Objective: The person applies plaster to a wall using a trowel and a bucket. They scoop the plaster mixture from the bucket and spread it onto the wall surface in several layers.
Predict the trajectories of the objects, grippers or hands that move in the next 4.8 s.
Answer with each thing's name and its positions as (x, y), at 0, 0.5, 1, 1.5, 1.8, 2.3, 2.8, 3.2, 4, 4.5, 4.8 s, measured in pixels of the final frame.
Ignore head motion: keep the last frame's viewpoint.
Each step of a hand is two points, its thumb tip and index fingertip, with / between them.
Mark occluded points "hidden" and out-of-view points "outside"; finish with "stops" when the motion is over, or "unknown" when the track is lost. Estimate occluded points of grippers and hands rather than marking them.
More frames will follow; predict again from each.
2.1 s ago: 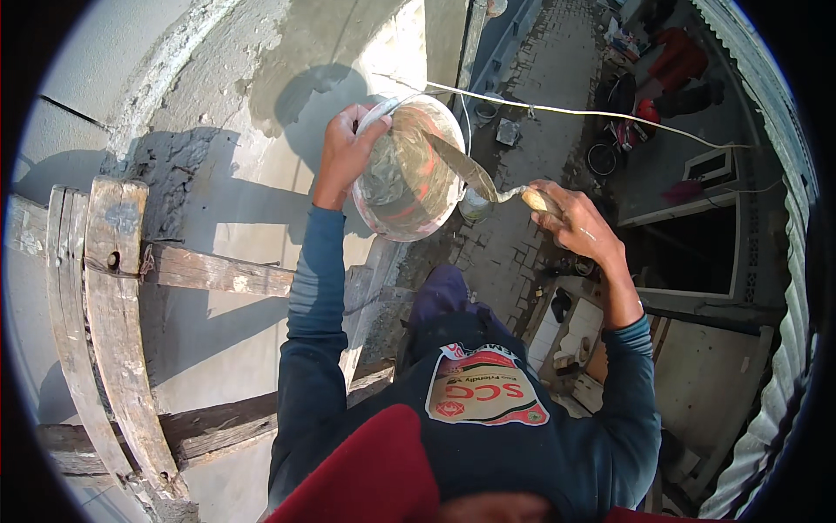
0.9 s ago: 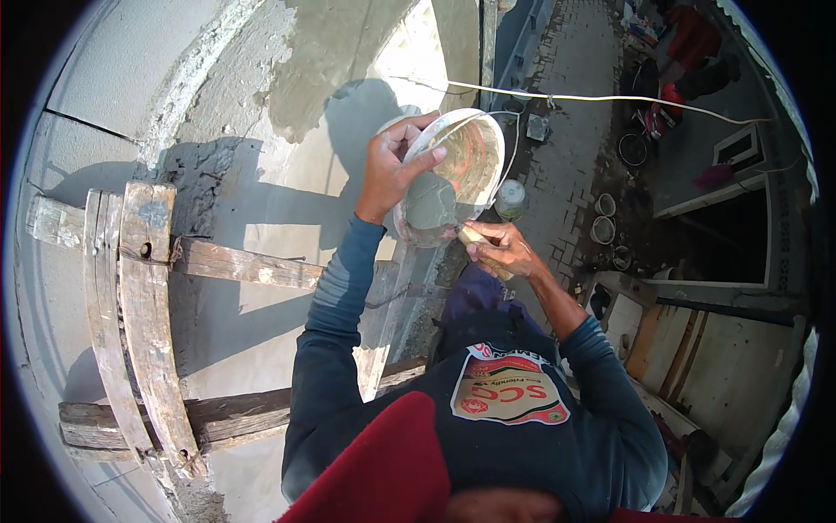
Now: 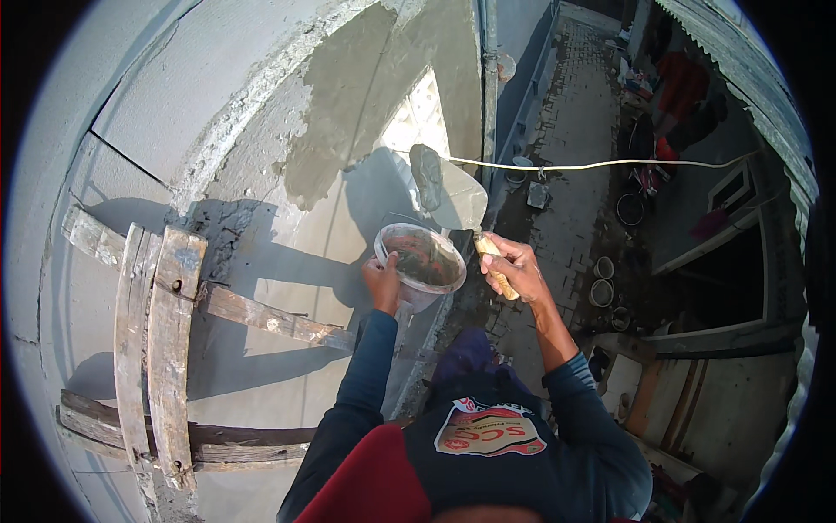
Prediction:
small white plaster bucket: (418, 264) (431, 286) (418, 281) (427, 280) stops
wooden-handled metal trowel: (464, 209) (443, 135) (409, 37) (369, 48) (390, 60) (357, 52) (384, 30) (358, 46) (362, 39) (372, 37) (388, 39)
left hand: (396, 250)/(393, 251) (409, 279)/(394, 284) stops
right hand: (486, 254)/(480, 231) (461, 184)/(456, 165) (411, 66)/(416, 59) (369, 89)/(387, 64) (396, 100)/(410, 77) (365, 94)/(380, 73) (391, 62)/(404, 43) (375, 88)/(387, 65) (378, 73)/(391, 50) (381, 69)/(396, 43) (390, 73)/(404, 50)

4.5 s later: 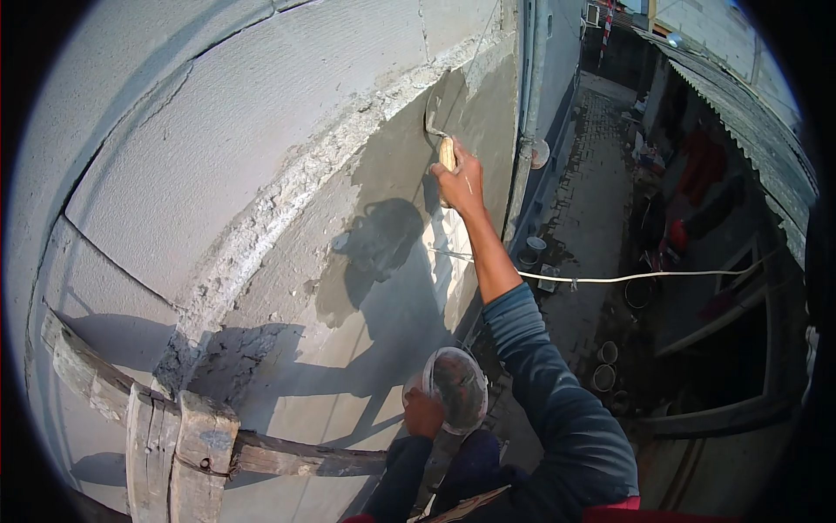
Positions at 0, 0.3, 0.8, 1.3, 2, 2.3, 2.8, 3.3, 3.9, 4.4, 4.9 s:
wooden-handled metal trowel: (431, 119) (451, 128) (434, 139) (398, 146) (438, 179) (381, 173) (360, 167) (416, 143) (378, 185) (438, 175) (379, 195)
right hand: (437, 161)/(456, 132) (450, 172)/(465, 143) (438, 186)/(455, 156) (412, 205)/(430, 164) (440, 220)/(455, 190) (395, 231)/(415, 193) (379, 244)/(399, 199) (419, 189)/(436, 162) (379, 248)/(401, 210) (435, 208)/(438, 194) (391, 263)/(403, 225)

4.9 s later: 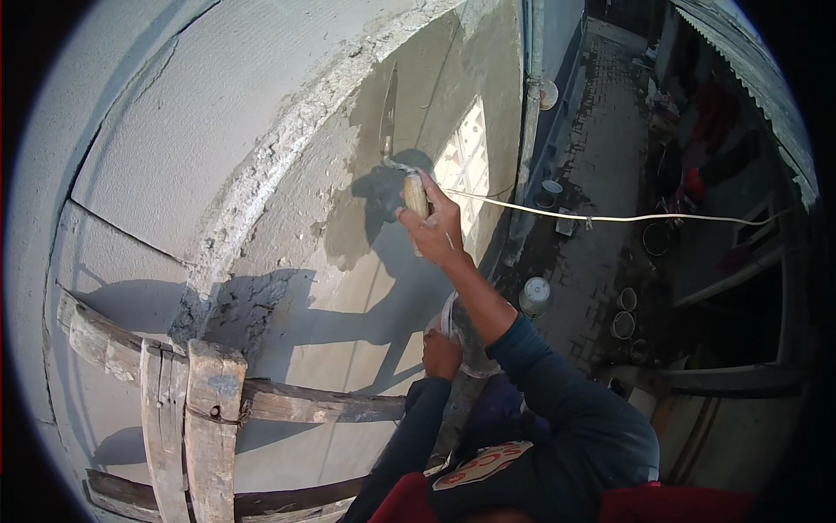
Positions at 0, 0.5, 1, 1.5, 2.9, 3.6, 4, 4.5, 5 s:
small white plaster bucket: (472, 334) (471, 334) (474, 334) (477, 333) (473, 334) (477, 332) (475, 334) (475, 332) (496, 293)
wooden-handled metal trowel: (388, 137) (391, 127) (415, 94) (433, 126) (389, 123) (462, 98) (443, 54) (480, 207) (545, 308)
right hand: (404, 202)/(415, 165) (411, 183)/(423, 140) (423, 136)/(430, 111) (441, 162)/(443, 145) (397, 174)/(405, 138) (461, 130)/(466, 123) (441, 78)/(448, 82) (492, 256)/(495, 244) (585, 348)/(589, 323)

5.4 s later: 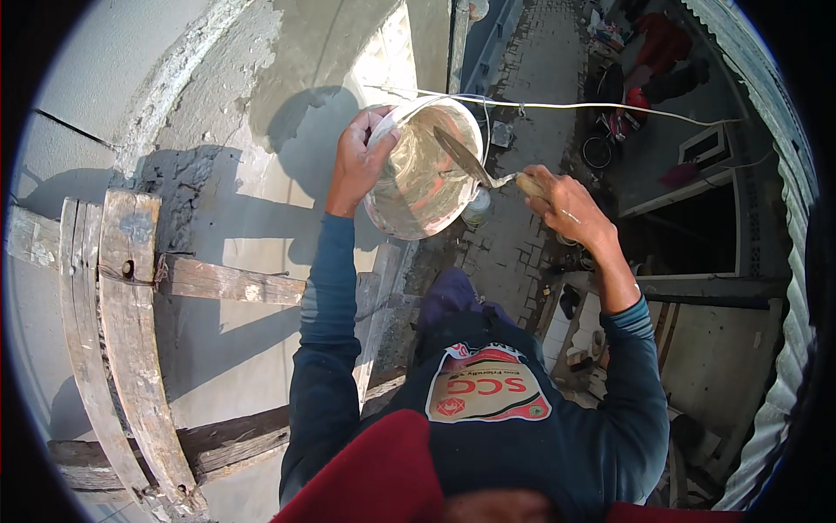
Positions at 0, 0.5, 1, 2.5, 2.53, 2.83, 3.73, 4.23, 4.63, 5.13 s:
small white plaster bucket: (421, 167) (439, 166) (440, 178) (401, 139) (399, 137) (393, 128) (391, 211) (413, 222) (397, 223) (408, 222)
wooden-handled metal trowel: (473, 166) (453, 193) (441, 219) (421, 214) (419, 212) (411, 197) (435, 29) outside outside outside
left hand: (398, 129)/(394, 129) (402, 135)/(394, 134) (403, 144)/(395, 142) (340, 126)/(340, 124) (338, 127)/(338, 122) (306, 133)/(332, 106) (373, 209)/(358, 212) (391, 230)/(371, 236) stops
right hand: (533, 198)/(531, 172) (498, 234)/(492, 219) (477, 256)/(476, 267) (460, 262)/(445, 264) (456, 261)/(440, 262) (449, 247)/(427, 246) (448, 85)/(437, 78) (413, 11)/(412, 13) outside outside

